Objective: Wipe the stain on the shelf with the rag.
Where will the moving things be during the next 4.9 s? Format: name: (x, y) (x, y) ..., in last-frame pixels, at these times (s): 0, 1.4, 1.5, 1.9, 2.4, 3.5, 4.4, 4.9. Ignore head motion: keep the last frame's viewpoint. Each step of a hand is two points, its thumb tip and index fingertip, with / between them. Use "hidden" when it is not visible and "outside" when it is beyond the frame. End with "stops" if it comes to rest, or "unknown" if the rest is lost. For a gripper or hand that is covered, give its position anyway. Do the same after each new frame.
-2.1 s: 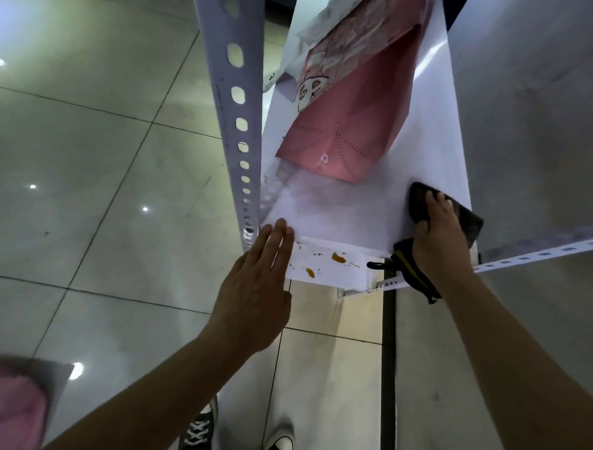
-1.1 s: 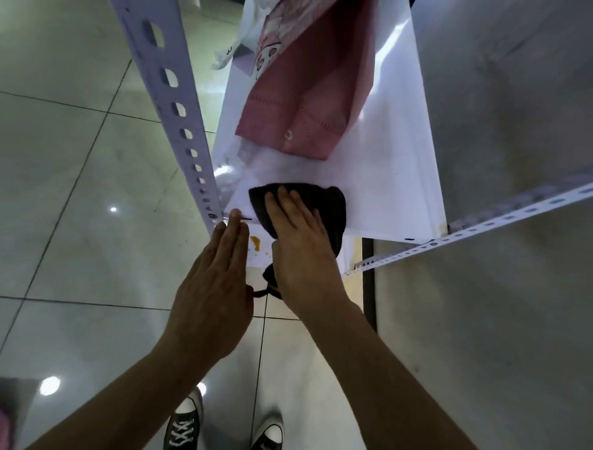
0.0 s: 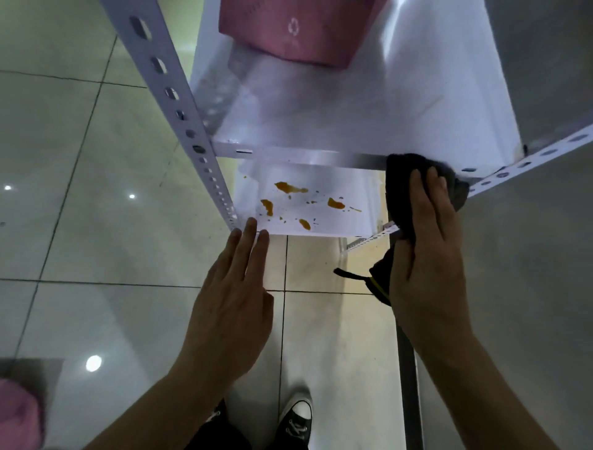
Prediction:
dark rag with yellow underside: (415, 213) (289, 199) (280, 196) (272, 209) (274, 214) (348, 200) (344, 207) (358, 219)
left hand: (258, 290)/(261, 234) (254, 257)/(253, 228) (253, 258)/(253, 227) (252, 257)/(252, 228) (248, 254)/(252, 226) (247, 258)/(251, 228) (240, 264)/(248, 250) (241, 264)/(254, 242)
right hand: (410, 241)/(420, 180) (272, 200)/(270, 179) (263, 191)/(260, 170) (258, 215)/(248, 197) (262, 218)/(252, 198) (332, 201)/(337, 183) (335, 206)/(331, 187) (342, 216)/(351, 198)

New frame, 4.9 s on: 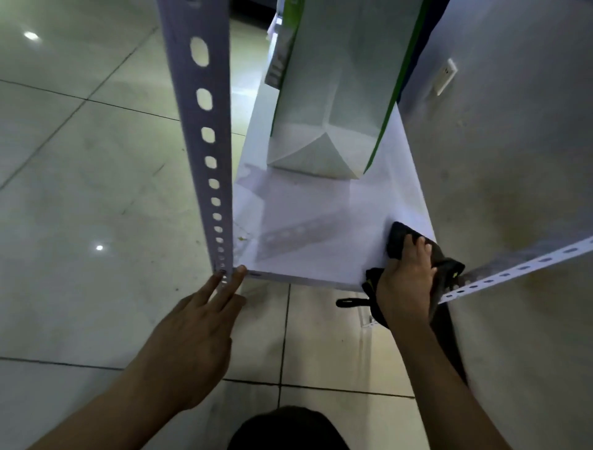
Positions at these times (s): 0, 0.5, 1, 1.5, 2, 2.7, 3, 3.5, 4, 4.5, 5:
dark rag with yellow underside: (415, 269) (284, 246) (353, 284) (388, 416) hidden hidden hidden hidden hidden hidden hidden
left hand: (222, 332)/(250, 294) (222, 319)/(245, 288) (231, 330)/(249, 301) (332, 428)/(353, 411) unknown
right hand: (390, 262)/(400, 238) (258, 252)/(234, 230) (353, 292)/(329, 268) outside/(377, 330) unknown

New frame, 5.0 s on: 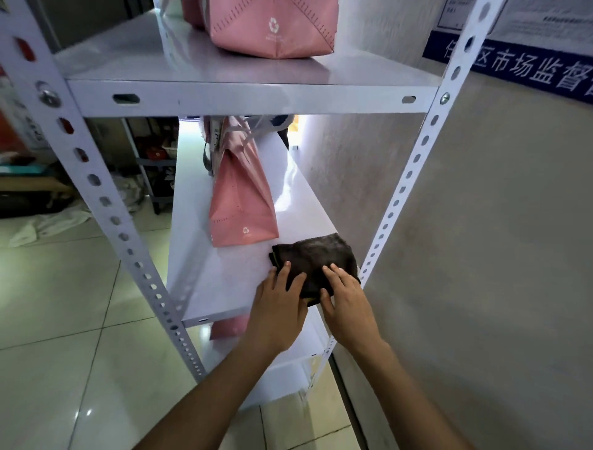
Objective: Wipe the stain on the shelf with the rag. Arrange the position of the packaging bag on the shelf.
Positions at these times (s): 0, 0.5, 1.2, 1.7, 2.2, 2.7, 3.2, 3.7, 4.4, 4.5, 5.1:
left hand: (303, 297)/(302, 273) (255, 353)/(250, 331) outside outside outside outside (33, 110)/(50, 104) (87, 118)/(104, 114) (126, 109)/(140, 107) (133, 107)/(147, 104) (189, 93)/(188, 95)
right hand: (323, 290)/(325, 269) (269, 343)/(268, 321) outside outside outside outside (56, 118)/(76, 112) (101, 126)/(118, 121) (128, 116)/(141, 115) (136, 114)/(149, 114) (193, 108)/(206, 107)

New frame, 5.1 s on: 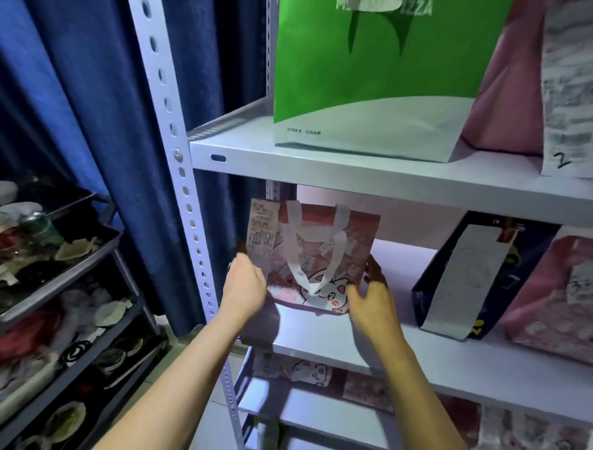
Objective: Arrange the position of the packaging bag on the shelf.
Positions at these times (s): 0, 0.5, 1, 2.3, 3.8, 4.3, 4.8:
pink patterned cat bag with long receipt: (312, 257) (323, 287) (311, 356) (245, 378) (266, 20) (342, 12) (389, 6)
green and white bag marked 14: (385, 65) (385, 65) (385, 65) outside outside (499, 374) (393, 314)
left hand: (250, 268)/(250, 272) (250, 277)/(260, 277) (214, 338)/(228, 339) (77, 343)/(89, 344) outside unknown
right hand: (351, 283)/(359, 264) (373, 305)/(382, 278) (426, 343)/(431, 326) (534, 27)/(519, 29) outside unknown

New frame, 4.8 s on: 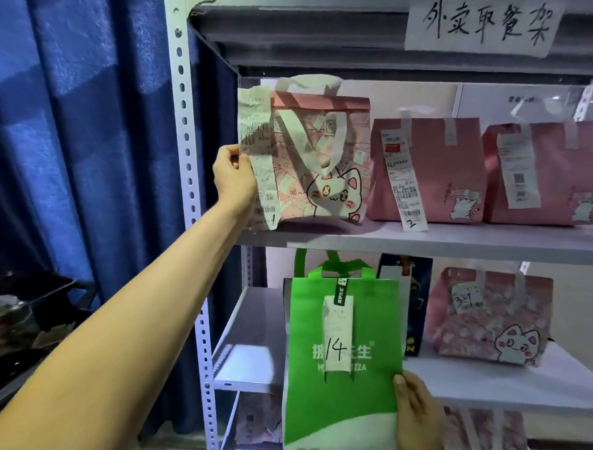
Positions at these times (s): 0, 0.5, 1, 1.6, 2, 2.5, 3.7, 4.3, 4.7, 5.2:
pink patterned cat bag with long receipt: (303, 167) (315, 161) (315, 160) (315, 163) (315, 162) (307, 165) stops
green and white bag marked 14: (333, 322) (304, 317) (294, 330) (283, 318) (283, 316) stops

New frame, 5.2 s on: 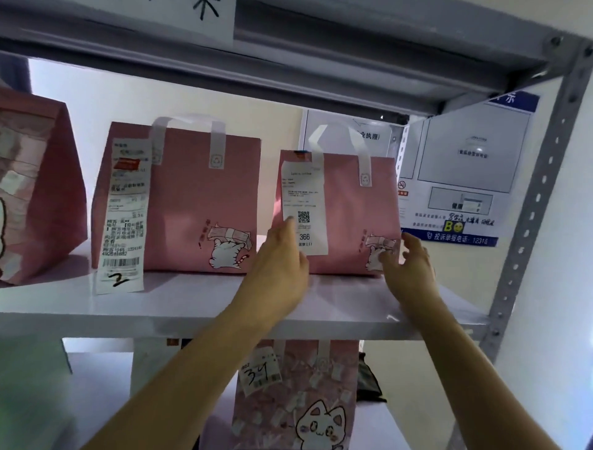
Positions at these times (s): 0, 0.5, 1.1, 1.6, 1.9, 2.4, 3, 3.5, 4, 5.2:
plain pink bag with receipt 366: (338, 213) (346, 217) (394, 240) (303, 375) outside outside outside outside outside outside
pink patterned cat bag with short label: (296, 397) (296, 397) (296, 397) (296, 397) (296, 397) (296, 397) (307, 384) (322, 408) outside (409, 225)
left hand: (302, 248)/(296, 214) (306, 231)/(289, 211) (361, 246)/(347, 226) (281, 340)/(232, 77) outside/(158, 342) outside (223, 443)/(234, 435) outside outside outside
right hand: (384, 251)/(400, 234) (408, 243)/(408, 239) (537, 271)/(525, 284) (512, 441)/(472, 443) outside outside (299, 340)/(296, 324) (327, 360)/(316, 357) (425, 438)/(410, 425) (423, 123)/(408, 129)

